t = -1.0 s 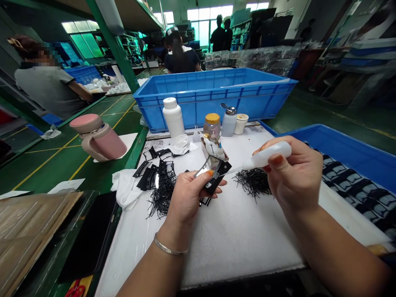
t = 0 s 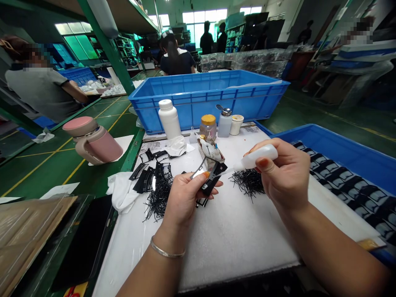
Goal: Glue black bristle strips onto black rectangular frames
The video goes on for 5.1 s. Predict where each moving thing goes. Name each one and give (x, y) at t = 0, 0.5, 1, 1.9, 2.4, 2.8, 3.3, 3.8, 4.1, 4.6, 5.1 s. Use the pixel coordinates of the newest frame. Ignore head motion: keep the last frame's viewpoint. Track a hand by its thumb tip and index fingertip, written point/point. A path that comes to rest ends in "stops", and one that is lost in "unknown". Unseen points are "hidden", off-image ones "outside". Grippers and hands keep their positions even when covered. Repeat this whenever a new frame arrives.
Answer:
white glue squeeze bottle: (259, 157) (269, 129) (250, 148) hidden hidden hidden hidden hidden hidden hidden hidden
black rectangular frame: (209, 175) (207, 174) (204, 171) (204, 172) (189, 166) (210, 161) (206, 163) (204, 166) stops
thin black bristle strip: hidden hidden hidden (238, 146) (206, 139) (208, 151) (186, 161) (190, 166) (193, 166) stops
left hand: (211, 170)/(217, 181) (210, 170)/(214, 179) (207, 169)/(210, 177) (206, 169)/(211, 178) (192, 163)/(196, 169) (204, 171)/(209, 160) (191, 161)/(186, 158) (194, 166)/(185, 165) (195, 169)/(188, 170) stops
right hand: (257, 157)/(253, 156) (266, 131)/(271, 131) (244, 151)/(243, 147) (240, 149)/(238, 147) (211, 144)/(209, 140) (214, 151)/(210, 158) (217, 157)/(216, 154) (210, 164)/(208, 160) (210, 165)/(208, 164) stops

